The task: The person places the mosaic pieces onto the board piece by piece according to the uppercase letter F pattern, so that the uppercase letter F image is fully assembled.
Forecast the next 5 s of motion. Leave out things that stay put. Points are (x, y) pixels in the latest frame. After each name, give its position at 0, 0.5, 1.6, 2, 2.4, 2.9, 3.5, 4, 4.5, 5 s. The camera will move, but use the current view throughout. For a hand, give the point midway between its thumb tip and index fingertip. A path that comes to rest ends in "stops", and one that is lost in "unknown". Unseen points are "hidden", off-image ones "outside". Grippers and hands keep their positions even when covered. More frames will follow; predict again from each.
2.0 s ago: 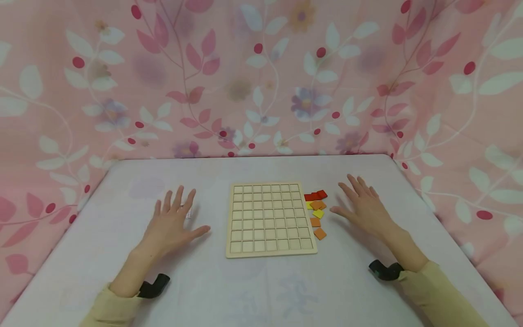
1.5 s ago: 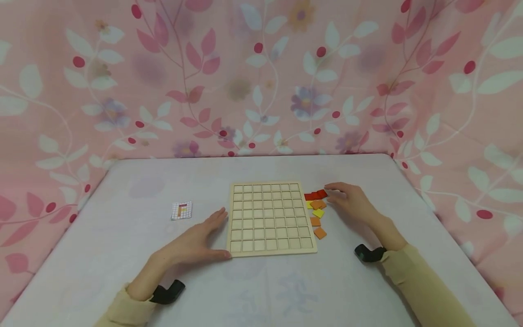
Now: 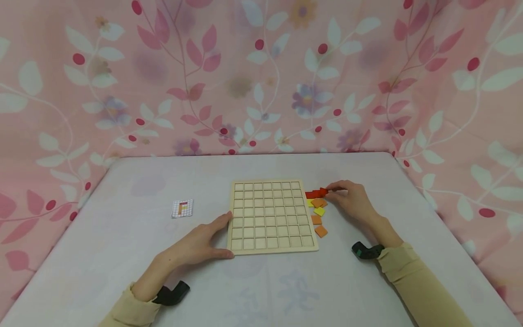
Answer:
red mosaic tile: (323, 192) (304, 191) (279, 191) stops
right hand: (325, 193) (306, 193) (279, 191) (278, 192) (278, 193) (278, 193) (278, 194) (278, 193) (297, 182) (320, 189)

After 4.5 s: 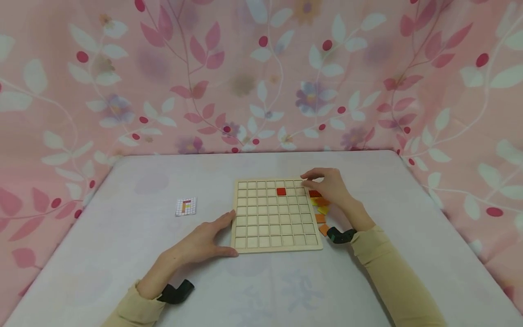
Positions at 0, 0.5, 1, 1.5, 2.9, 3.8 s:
red mosaic tile: (319, 194) (319, 194) (321, 192) (320, 192) (321, 185) (287, 182)
right hand: (301, 181) (324, 187) (324, 192) (324, 192) (324, 186) (290, 182)

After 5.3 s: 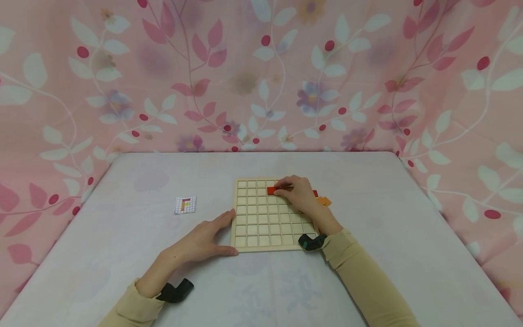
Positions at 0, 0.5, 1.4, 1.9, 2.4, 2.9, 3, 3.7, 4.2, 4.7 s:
right hand: (273, 190) (273, 191) (273, 191) (273, 191) (275, 185) (304, 178) (309, 180) (318, 191) stops

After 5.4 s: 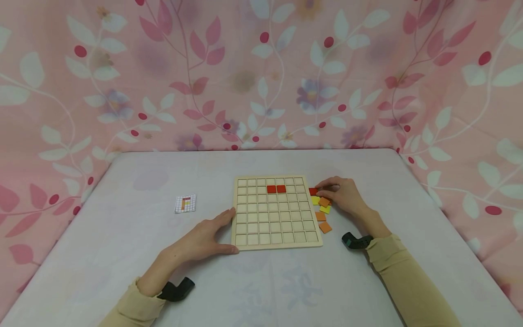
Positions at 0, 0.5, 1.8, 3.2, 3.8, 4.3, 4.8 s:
red mosaic tile: (314, 192) (314, 190) (296, 180) (263, 187) stops
right hand: (316, 191) (316, 190) (299, 180) (265, 186) stops

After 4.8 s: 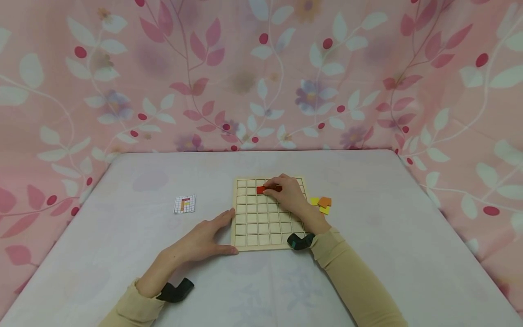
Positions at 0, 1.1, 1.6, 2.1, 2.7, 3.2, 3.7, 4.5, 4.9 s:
right hand: (262, 189) (261, 189) (264, 180) (290, 180) (322, 187) (325, 196) stops

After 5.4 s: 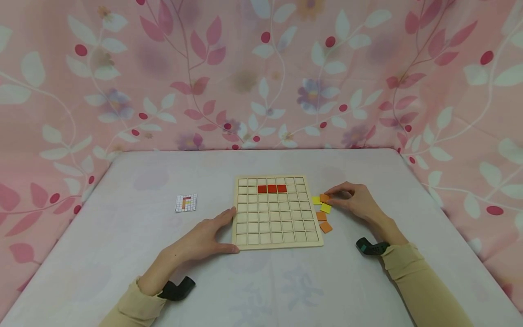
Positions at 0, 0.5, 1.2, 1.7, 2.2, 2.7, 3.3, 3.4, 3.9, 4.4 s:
orange mosaic tile: (324, 198) (325, 197) (305, 185) (283, 183) (274, 184) (270, 187) (265, 190) (264, 192) (263, 196) (262, 196)
right hand: (325, 198) (326, 198) (308, 185) (286, 184) (276, 184) (271, 187) (265, 191) (265, 192) (263, 195) (262, 196)

